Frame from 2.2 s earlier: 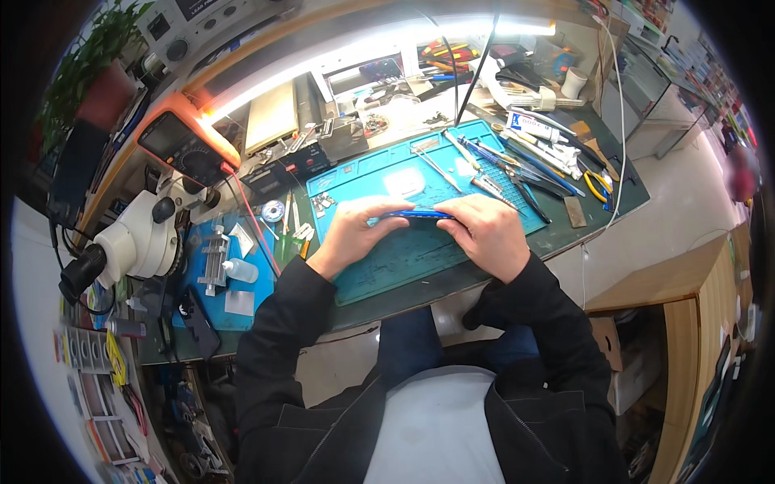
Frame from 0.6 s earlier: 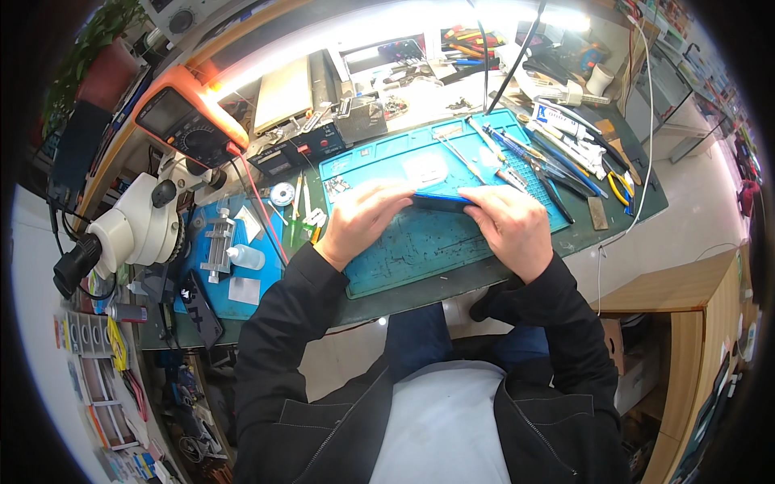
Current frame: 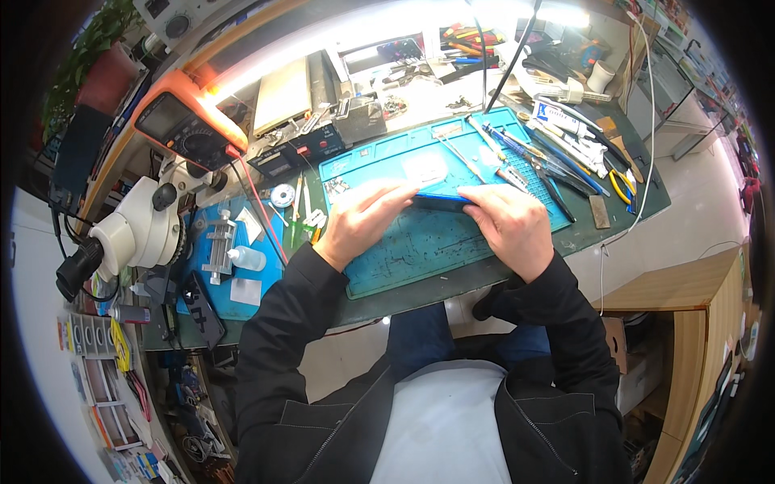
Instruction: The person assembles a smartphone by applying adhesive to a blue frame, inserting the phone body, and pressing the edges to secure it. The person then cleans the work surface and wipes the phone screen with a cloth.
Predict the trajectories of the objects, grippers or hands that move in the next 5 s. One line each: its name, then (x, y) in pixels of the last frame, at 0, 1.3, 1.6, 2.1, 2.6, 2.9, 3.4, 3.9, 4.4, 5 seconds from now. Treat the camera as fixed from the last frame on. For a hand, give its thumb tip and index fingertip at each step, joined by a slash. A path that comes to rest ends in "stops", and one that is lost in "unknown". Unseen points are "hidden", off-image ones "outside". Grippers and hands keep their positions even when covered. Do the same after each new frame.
blue smartphone: (436, 201) (440, 210) (439, 205) (468, 227) (469, 228) (468, 232) (470, 235) (482, 230) (443, 208) (420, 194)
white multi-head charging cable: (622, 234) (620, 284) (626, 287) (634, 287) (628, 284) (631, 285) (632, 285) (635, 289) (634, 292) (626, 294)
left hand: (406, 204)/(414, 189) (446, 228)/(470, 212) (438, 219)/(464, 205) (453, 239)/(460, 214) (462, 269)/(469, 244) (444, 236)/(443, 219) (442, 232)/(452, 218) (451, 236)/(458, 216) (431, 196)/(436, 182) (388, 175)/(411, 172)
right hand: (471, 211)/(467, 193) (499, 233)/(502, 227) (500, 236)/(504, 220) (496, 244)/(498, 219) (497, 261)/(497, 241) (495, 244)/(507, 215) (503, 238)/(504, 218) (519, 232)/(525, 199) (539, 216)/(536, 197) (468, 250)/(455, 235)

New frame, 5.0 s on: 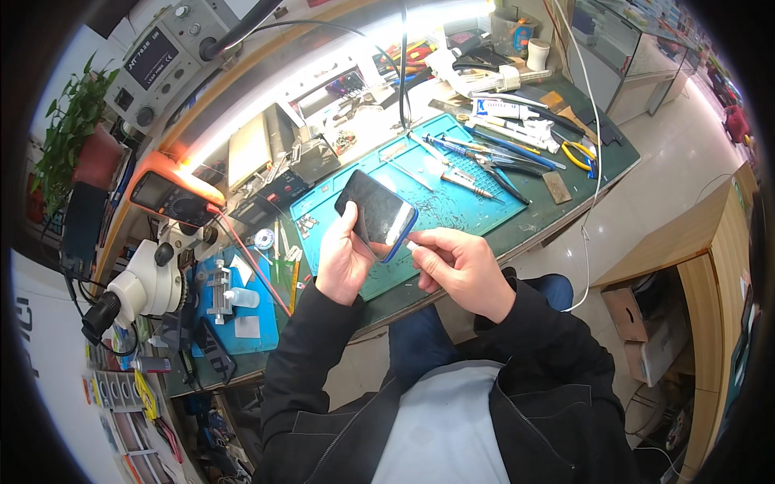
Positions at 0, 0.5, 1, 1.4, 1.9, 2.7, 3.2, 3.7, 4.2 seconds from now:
blue smartphone: (377, 214) (364, 213) (363, 212) (361, 221) (352, 233) (355, 234) (367, 235) (413, 271) (416, 280)
white multi-head charging cable: (587, 260) (582, 261) (574, 260) (576, 258) (567, 248) (560, 245) (526, 283) (487, 285) (463, 282)
small SIM card tray: hidden hidden hidden hidden hidden hidden hidden (384, 219) (402, 241)
left hand: (345, 204)/(365, 197) (334, 203)/(352, 195) (332, 204)/(338, 190) (337, 218)/(335, 203) (318, 227)/(355, 210) (312, 227)/(364, 216) (324, 226)/(380, 217) (405, 298)/(414, 258) (406, 308)/(416, 268)
right hand: (416, 254)/(406, 244) (423, 248)/(422, 237) (418, 247)/(409, 243) (417, 255)/(409, 260) (394, 276)/(393, 285) (397, 190)/(393, 185) (393, 180)/(377, 175) (396, 226)/(375, 210) (414, 240)/(391, 233)

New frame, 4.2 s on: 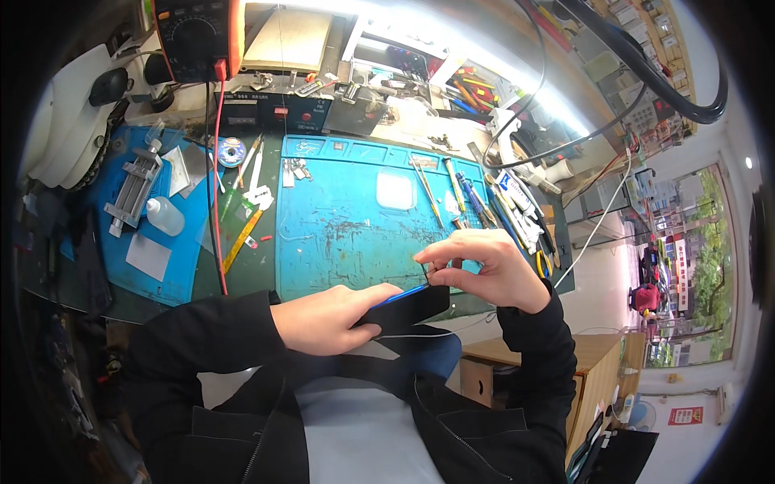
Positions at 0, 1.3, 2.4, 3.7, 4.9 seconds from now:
blue smartphone: (400, 309) (402, 308) (404, 307) (430, 329) (444, 368)
white multi-head charging cable: (451, 334) (453, 334) (454, 335) (540, 301) (519, 326)
left hand: (377, 332)/(402, 295) (377, 332)/(400, 296) (376, 333)/(399, 298) (382, 349)/(424, 315) (419, 323)/(419, 309)
right hand: (436, 278)/(421, 258) (439, 295)/(425, 268) (437, 296)/(434, 274) (452, 330)/(452, 310) (445, 361)/(443, 339)

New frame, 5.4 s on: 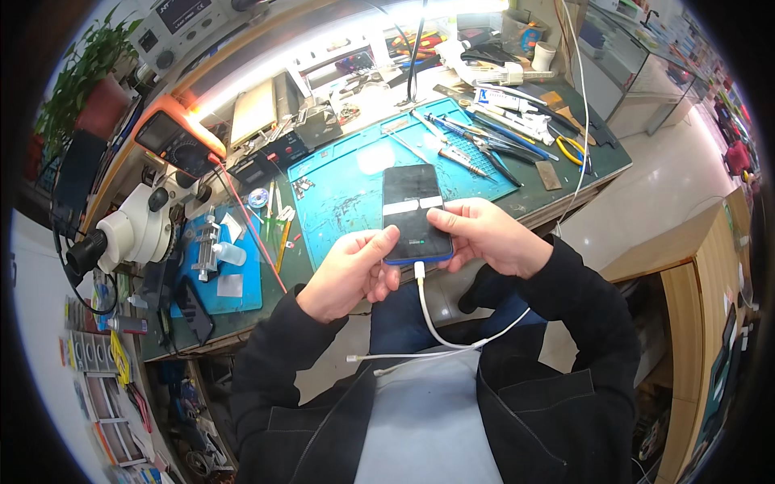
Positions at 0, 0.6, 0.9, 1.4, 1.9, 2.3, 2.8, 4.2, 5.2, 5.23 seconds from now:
blue smartphone: (415, 214) (413, 219) (417, 236) (448, 211) (407, 199) (403, 207) stops
white multi-head charging cable: (524, 315) (534, 320) (524, 320) (544, 312) (543, 292) (456, 196) stops
left hand: (389, 227)/(403, 254) (383, 237)/(388, 282) (362, 210)/(383, 217) (378, 178)/(359, 138) (344, 164)/(325, 134) (304, 153)/(322, 176) (302, 167)/(313, 158) (315, 166)/(315, 146) (326, 167)/(324, 144) (326, 166)/(324, 143)
right hand: (432, 210)/(423, 231) (429, 215)/(426, 236) (440, 245)/(432, 255) (470, 209)/(471, 230) (425, 201)/(432, 213) (448, 205)/(454, 210) (587, 269)/(593, 261) (534, 280)/(547, 269) (485, 167)/(492, 164) (486, 165)/(493, 161)

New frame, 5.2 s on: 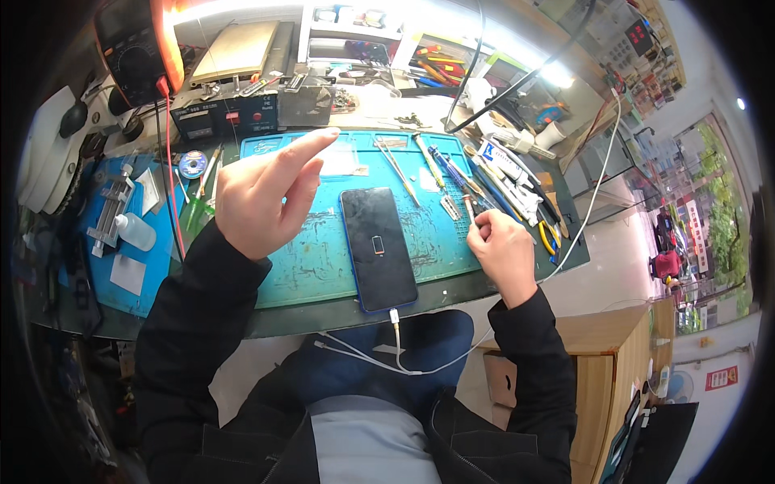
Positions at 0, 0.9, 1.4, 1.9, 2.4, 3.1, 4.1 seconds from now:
left hand: (314, 166)/(331, 135) (314, 167)/(333, 132) (307, 161)/(326, 130) (310, 163)/(329, 134) (312, 158)/(332, 129) (295, 142)/(309, 111) (296, 139)/(313, 108)
right hand: (472, 227)/(480, 226) (447, 189)/(451, 185) (465, 142)/(465, 137) (470, 148)/(474, 146) (460, 150)/(461, 144) (411, 184)/(421, 186) (460, 141)/(461, 139)

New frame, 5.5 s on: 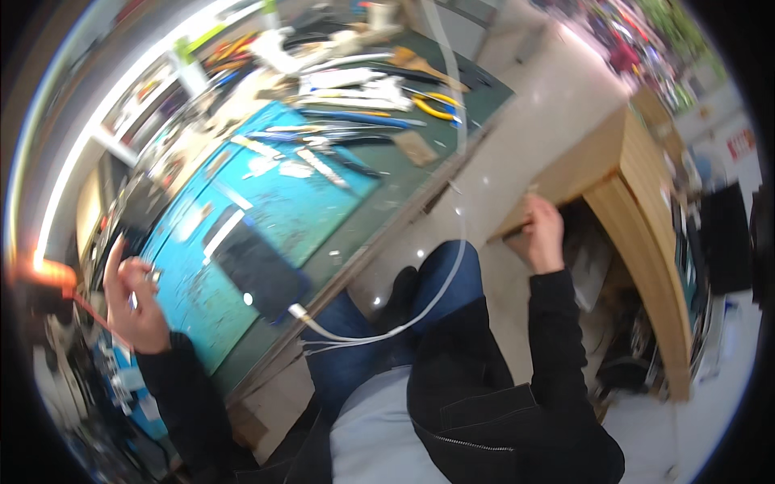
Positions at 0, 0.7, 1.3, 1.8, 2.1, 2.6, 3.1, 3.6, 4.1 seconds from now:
left hand: (129, 268)/(117, 240) (127, 272)/(135, 257) (191, 275)/(192, 253) (233, 302)/(219, 317) (230, 301)/(211, 322) (212, 304)/(215, 303) (218, 320)/(225, 317) (220, 314)/(228, 313) (218, 314)/(226, 313)
right hand: (524, 200)/(520, 197) (443, 239)/(443, 240) (449, 263)/(462, 238) (457, 247)/(465, 237) (458, 246)/(465, 236) (449, 263)/(455, 240) (455, 260)/(453, 249) stops

